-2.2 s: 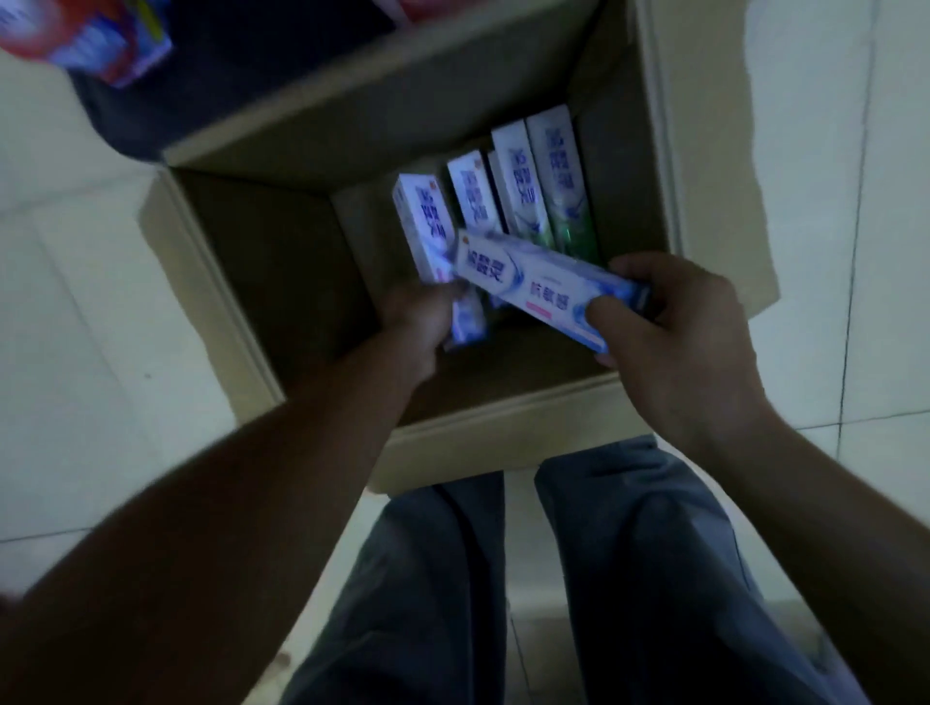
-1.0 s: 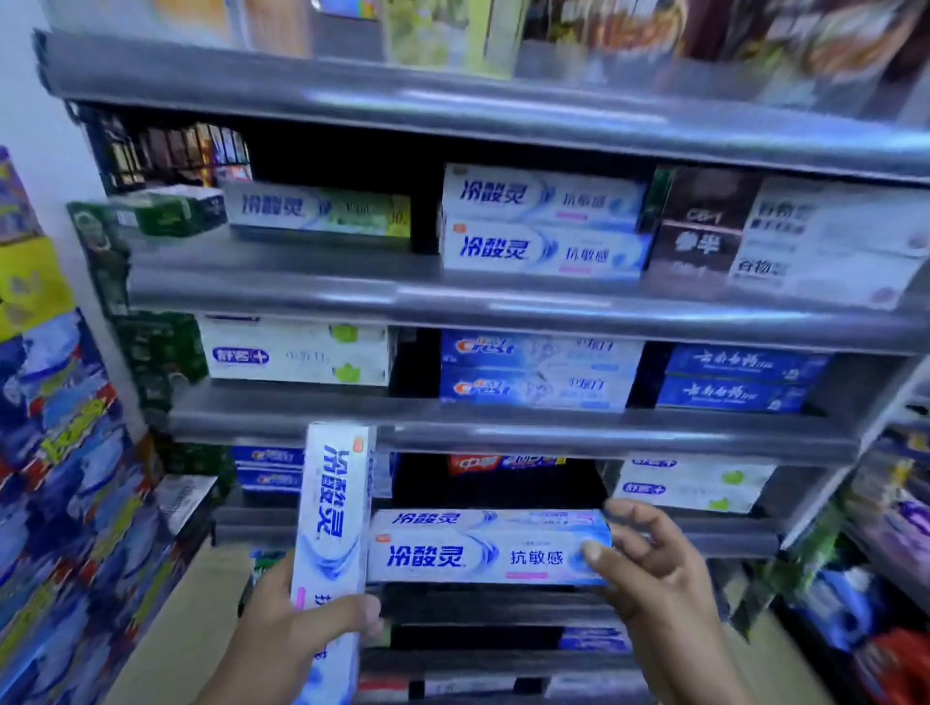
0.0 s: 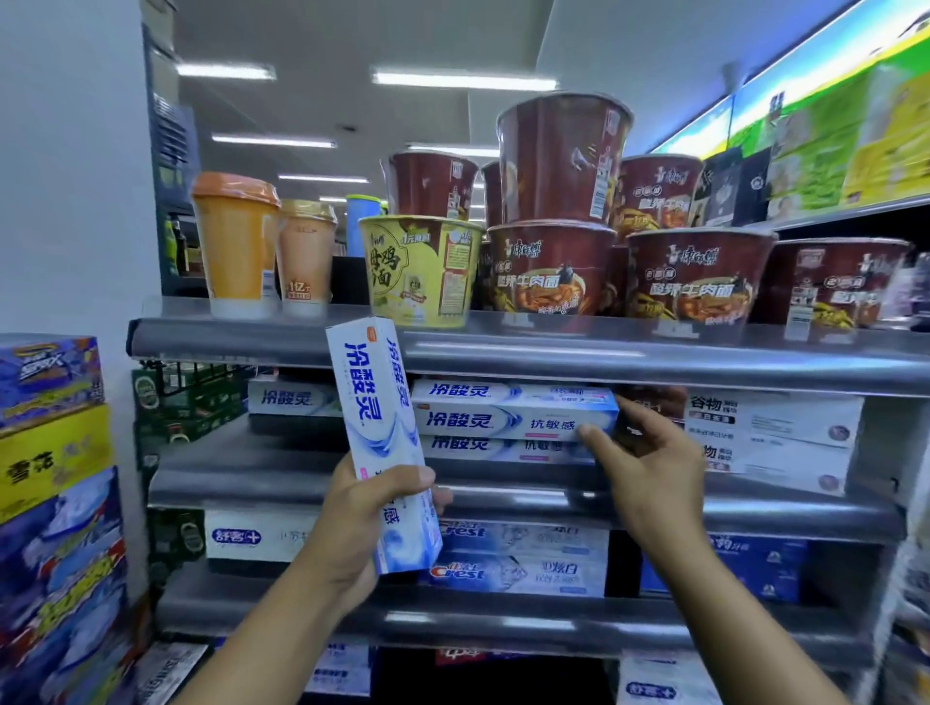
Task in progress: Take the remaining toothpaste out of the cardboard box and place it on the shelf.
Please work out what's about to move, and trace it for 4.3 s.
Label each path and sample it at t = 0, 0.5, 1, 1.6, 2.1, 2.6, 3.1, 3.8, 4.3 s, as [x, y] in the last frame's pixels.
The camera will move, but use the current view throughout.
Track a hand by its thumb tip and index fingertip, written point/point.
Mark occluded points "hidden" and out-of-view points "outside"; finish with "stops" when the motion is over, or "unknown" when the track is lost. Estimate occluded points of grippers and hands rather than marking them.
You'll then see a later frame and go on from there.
blue and white toothpaste box: [384, 443] [415, 421] [397, 447] [507, 437] [510, 454] stops
left hand: [436, 486]/[424, 420] [464, 469]/[461, 435] [421, 429]/[431, 414] [434, 434]/[410, 399] [447, 432]/[417, 426] [392, 502]/[389, 480] outside outside outside
right hand: [580, 429]/[604, 395] [569, 409]/[590, 420] [485, 522]/[492, 488] [594, 454]/[615, 415] [587, 447]/[595, 431] [600, 514]/[600, 495] outside outside outside

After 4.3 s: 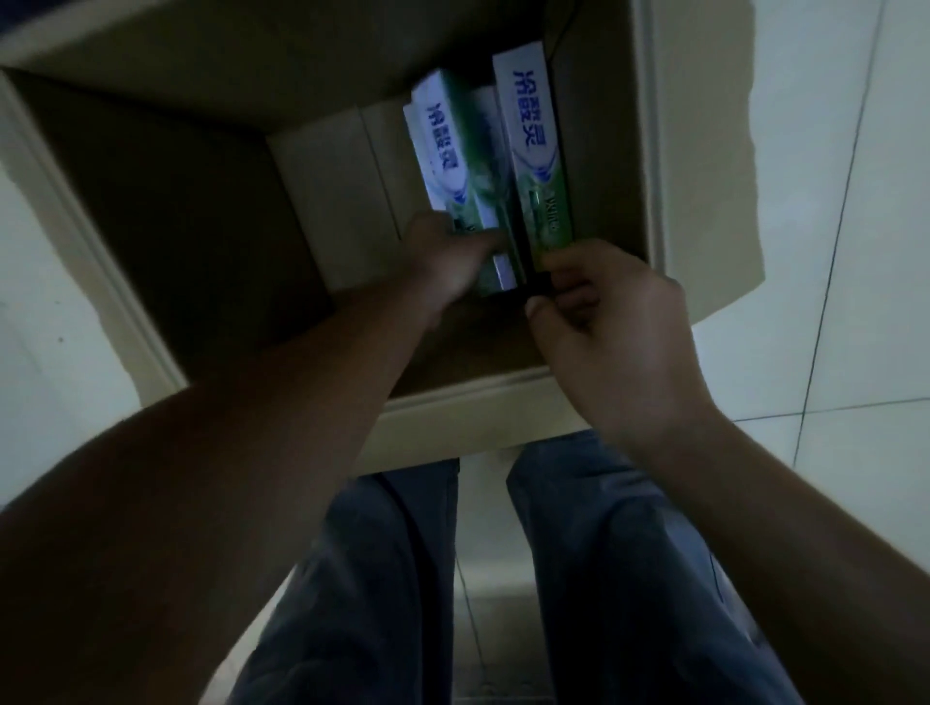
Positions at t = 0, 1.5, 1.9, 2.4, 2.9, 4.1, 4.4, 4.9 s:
green and white toothpaste box: [533, 153] outside hidden hidden hidden hidden hidden hidden
green and white toothpaste box: [462, 167] [543, 101] hidden hidden hidden hidden hidden hidden
left hand: [502, 240]/[492, 235] [493, 173]/[474, 112] unknown
right hand: [541, 301]/[540, 264] [850, 362]/[873, 351] unknown

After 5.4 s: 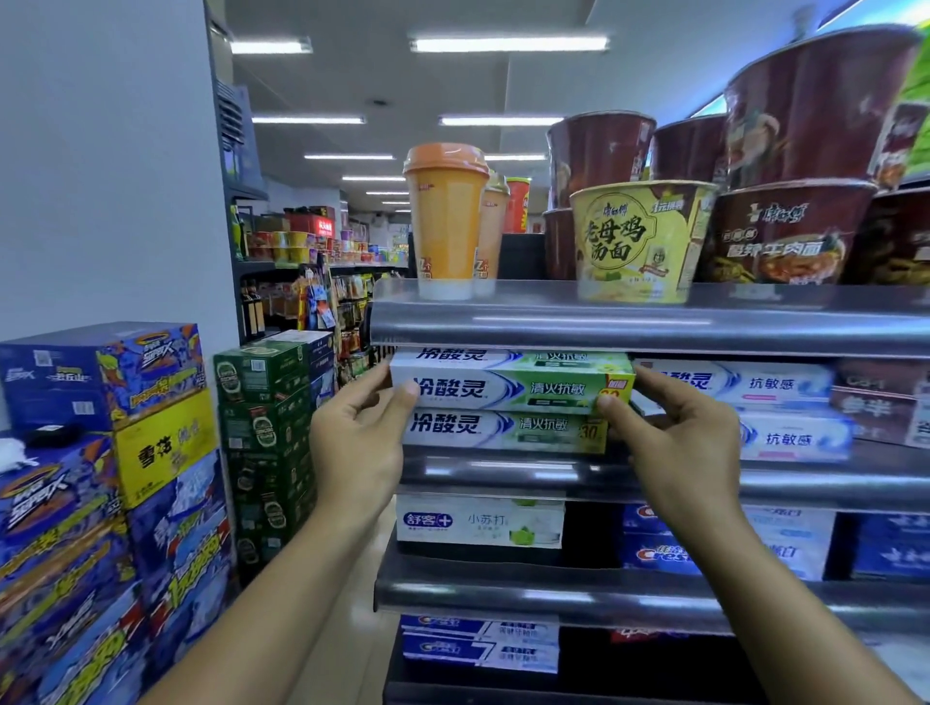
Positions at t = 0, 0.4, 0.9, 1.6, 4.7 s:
green and white toothpaste box: [506, 430] [506, 430] [483, 410] [499, 410] [499, 410]
green and white toothpaste box: [511, 382] [505, 378] [491, 366] [498, 367] [498, 367]
left hand: [410, 384]/[391, 355] [411, 388]/[398, 378] [415, 380]/[400, 375] [461, 645]/[461, 650] outside
right hand: [602, 397]/[618, 364] [583, 390]/[595, 403] [566, 382]/[589, 389] [692, 633]/[685, 616] outside

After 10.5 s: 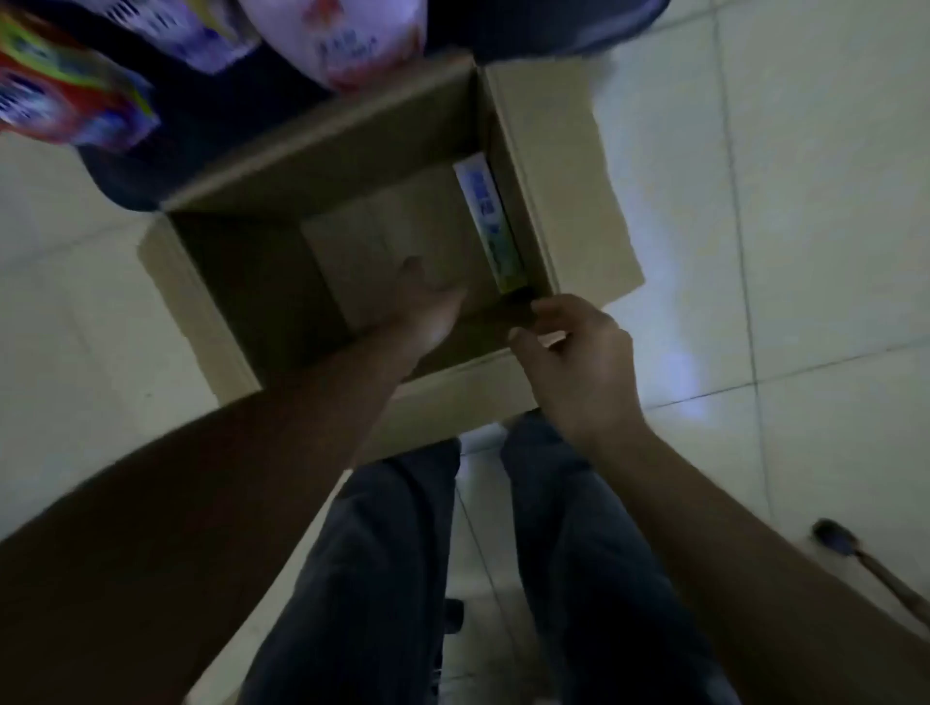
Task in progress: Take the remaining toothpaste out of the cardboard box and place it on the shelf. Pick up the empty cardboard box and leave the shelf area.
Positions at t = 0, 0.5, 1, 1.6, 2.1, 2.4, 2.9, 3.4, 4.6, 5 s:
green and white toothpaste box: [490, 222] [490, 233] [490, 242] hidden hidden hidden hidden hidden hidden hidden

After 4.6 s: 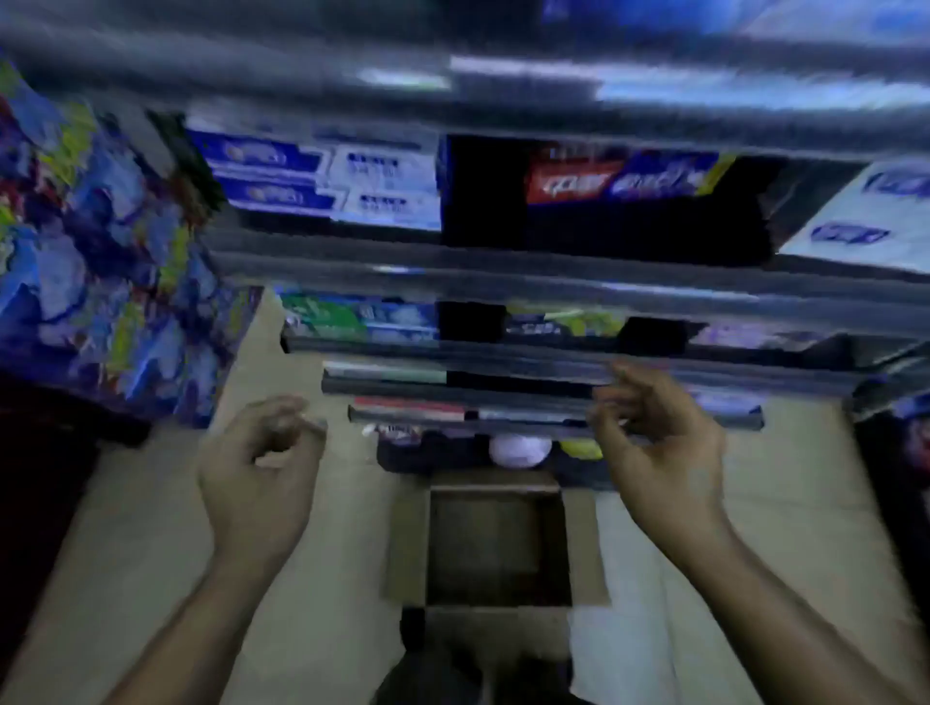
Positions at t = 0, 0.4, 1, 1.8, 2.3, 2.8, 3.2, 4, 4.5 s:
open brown cardboard box: [497, 549] [497, 549] [491, 557] [711, 661] outside outside outside outside [822, 90]
right hand: [603, 420]/[613, 380] [585, 576]/[590, 562] [565, 587]/[570, 588] outside outside outside outside outside [902, 80]/[898, 91]

